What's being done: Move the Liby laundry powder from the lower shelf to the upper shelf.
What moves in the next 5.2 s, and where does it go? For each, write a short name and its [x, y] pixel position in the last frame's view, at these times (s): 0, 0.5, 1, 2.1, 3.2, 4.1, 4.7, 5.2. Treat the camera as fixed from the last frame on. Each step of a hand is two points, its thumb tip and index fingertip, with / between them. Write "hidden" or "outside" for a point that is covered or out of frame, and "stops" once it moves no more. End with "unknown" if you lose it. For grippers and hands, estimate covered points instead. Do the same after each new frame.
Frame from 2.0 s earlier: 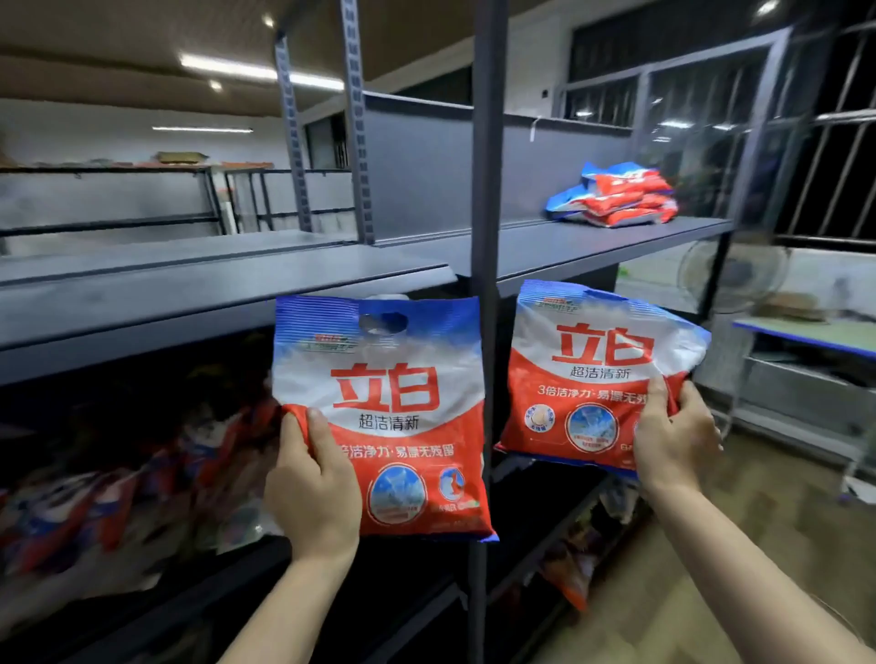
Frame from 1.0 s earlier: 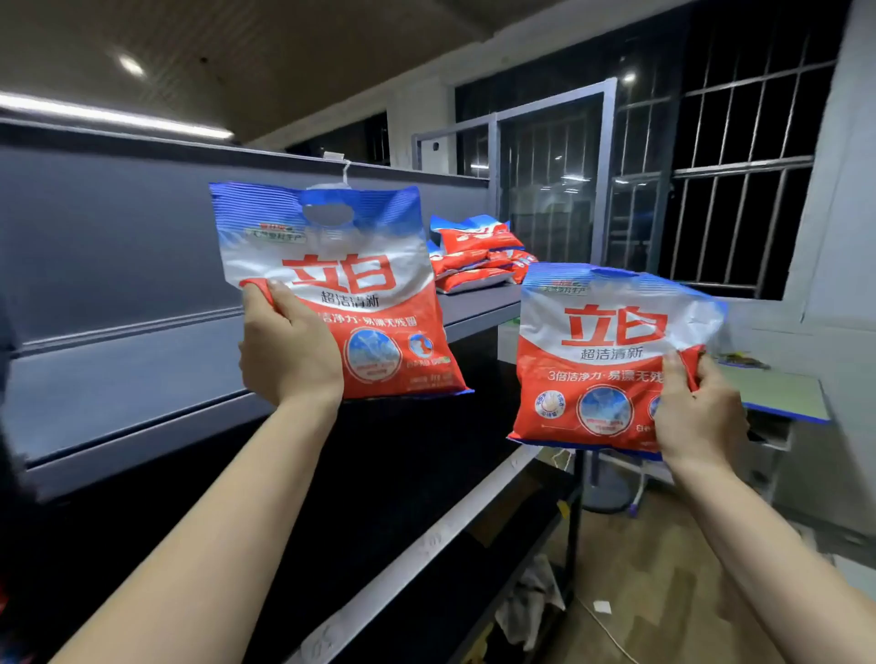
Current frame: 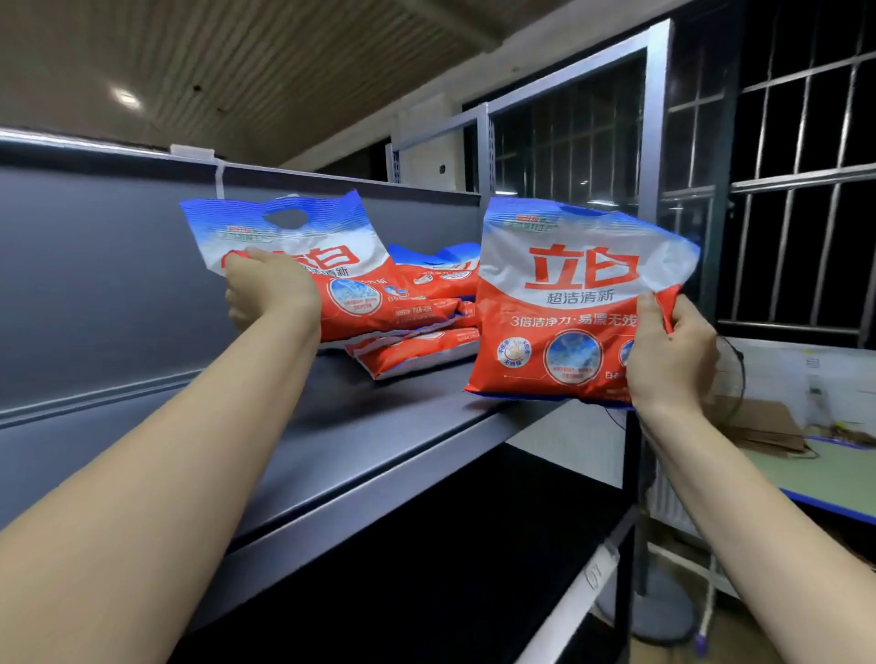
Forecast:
red, white and blue Liby powder bag: [322, 274] [370, 294] [361, 293] [368, 299] stops
red, white and blue Liby powder bag: [575, 304] [540, 254] [439, 255] stops
left hand: [238, 253]/[245, 266] [461, 273]/[390, 280] [393, 298]/[376, 273] [351, 375]/[334, 394] unknown
right hand: [652, 287]/[636, 299] [610, 237]/[596, 254] [479, 253]/[489, 226] [477, 367]/[458, 350] unknown

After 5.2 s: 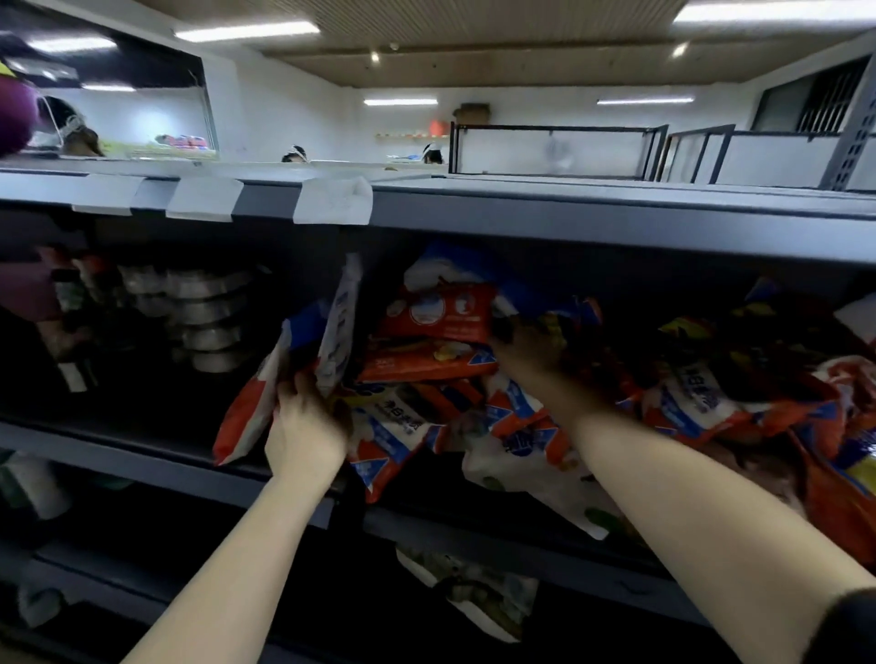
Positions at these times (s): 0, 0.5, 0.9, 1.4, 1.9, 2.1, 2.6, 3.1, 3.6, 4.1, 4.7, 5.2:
red, white and blue Liby powder bag: [338, 329] [332, 327] [340, 332] [390, 325] [589, 410] [785, 447] outside outside outside outside outside outside
red, white and blue Liby powder bag: [445, 304] [459, 303] [495, 351] [646, 388] outside outside hidden hidden hidden hidden hidden outside
left hand: [338, 401]/[297, 358] [323, 378]/[292, 368] [325, 374]/[316, 382] [405, 347]/[401, 364] [638, 449]/[589, 476] outside unknown
right hand: [486, 329]/[500, 329] [460, 326]/[473, 296] [527, 347]/[515, 360] [713, 372]/[691, 388] outside unknown

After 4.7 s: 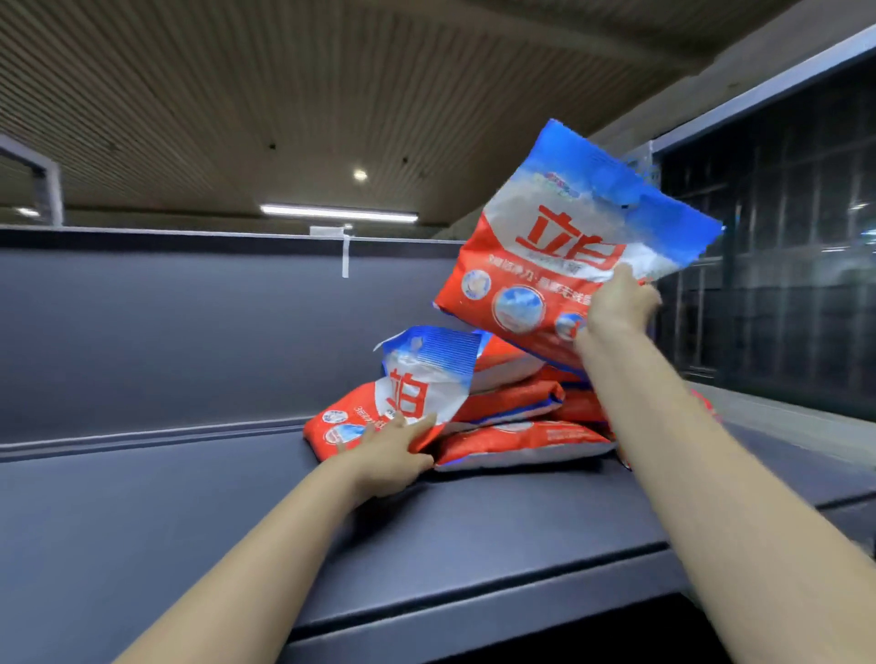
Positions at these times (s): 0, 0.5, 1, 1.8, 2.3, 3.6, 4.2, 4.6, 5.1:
red, white and blue Liby powder bag: [400, 397] [392, 398] [397, 395] [370, 395] stops
red, white and blue Liby powder bag: [561, 253] [526, 317] [516, 320] stops
left hand: [430, 457]/[432, 411] [427, 445]/[427, 405] [396, 425]/[395, 423] outside unknown
right hand: [613, 266]/[603, 275] [486, 349]/[482, 337] [481, 389]/[482, 365] outside unknown

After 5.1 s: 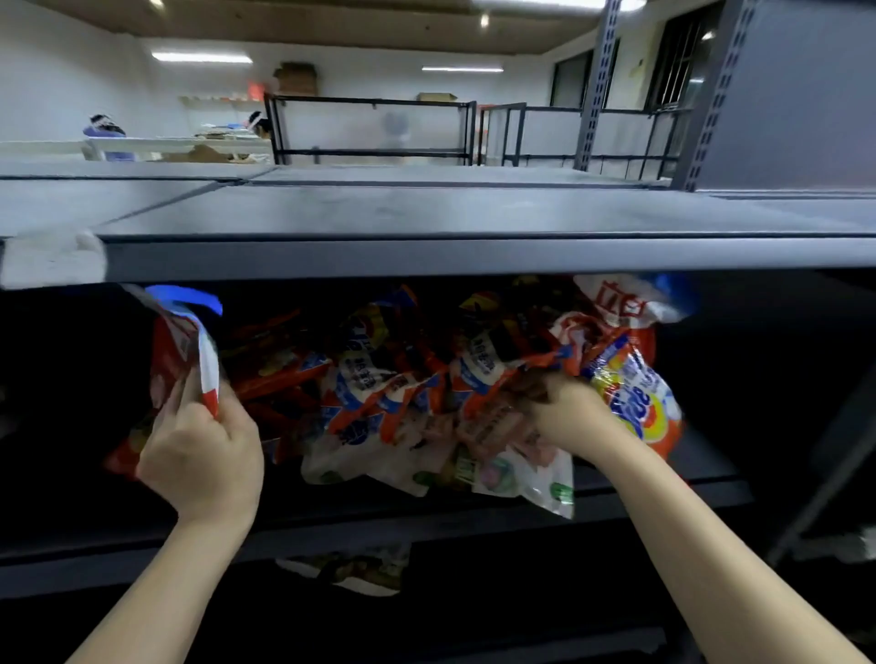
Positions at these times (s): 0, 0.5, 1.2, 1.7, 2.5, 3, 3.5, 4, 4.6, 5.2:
red, white and blue Liby powder bag: [175, 370] [436, 346] [451, 367] [449, 375] [669, 431] outside outside outside outside outside
red, white and blue Liby powder bag: [626, 307] [626, 304] [612, 294] [693, 315] outside outside outside outside outside outside
left hand: [214, 382]/[207, 384] [500, 377]/[483, 389] [538, 378]/[517, 368] [529, 367]/[502, 344] outside/[815, 471] outside outside outside outside outside
right hand: [514, 401]/[514, 414] [644, 341]/[661, 340] [633, 317]/[640, 326] [750, 330]/[741, 329] outside unknown

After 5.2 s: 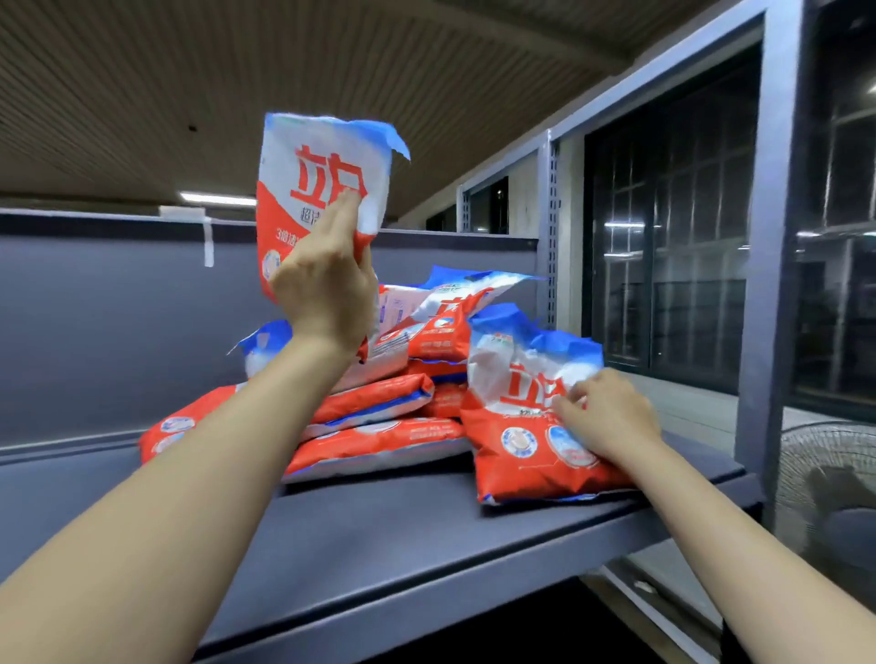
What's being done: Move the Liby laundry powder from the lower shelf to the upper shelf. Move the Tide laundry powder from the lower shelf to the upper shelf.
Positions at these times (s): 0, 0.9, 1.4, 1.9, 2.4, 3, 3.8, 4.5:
red, white and blue Liby powder bag: [322, 219] [430, 297] [405, 300] stops
left hand: [350, 235]/[353, 194] [411, 333]/[391, 344] [66, 513]/[62, 519] unknown
right hand: [554, 398]/[562, 404] [518, 412]/[520, 400] [298, 569]/[314, 520] unknown

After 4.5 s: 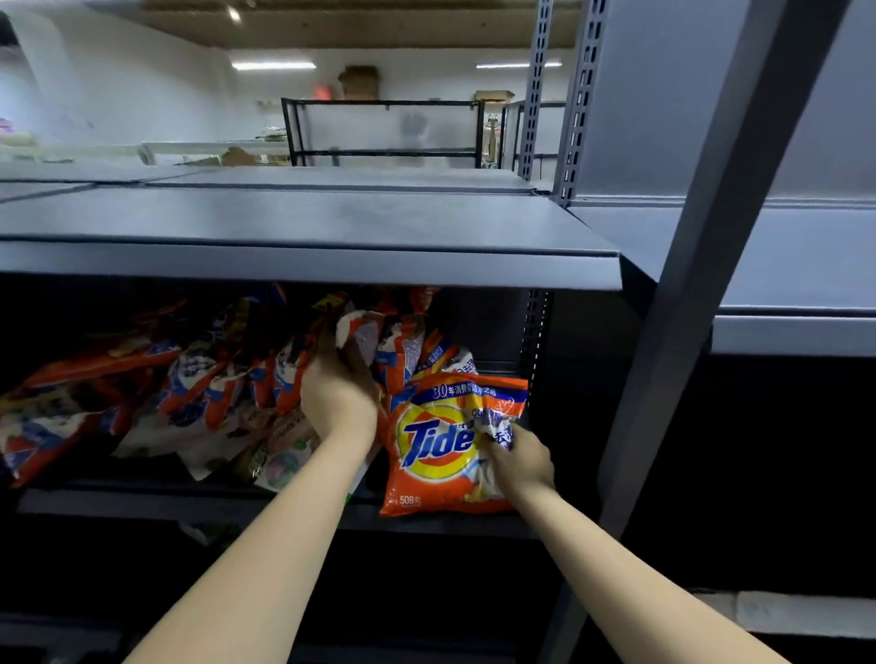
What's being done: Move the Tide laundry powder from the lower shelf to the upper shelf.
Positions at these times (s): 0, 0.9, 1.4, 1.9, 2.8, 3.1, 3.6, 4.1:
orange Tide powder bag: [449, 445] [696, 461] outside outside [837, 241] [832, 242] [838, 235] [827, 207]
orange Tide powder bag: [359, 342] [506, 454] outside [875, 155] [797, 194] [797, 193] [818, 188] [818, 177]
left hand: [341, 336]/[330, 328] [534, 618]/[498, 599] outside outside outside outside outside outside
right hand: [486, 430]/[486, 430] outside outside outside outside outside outside outside

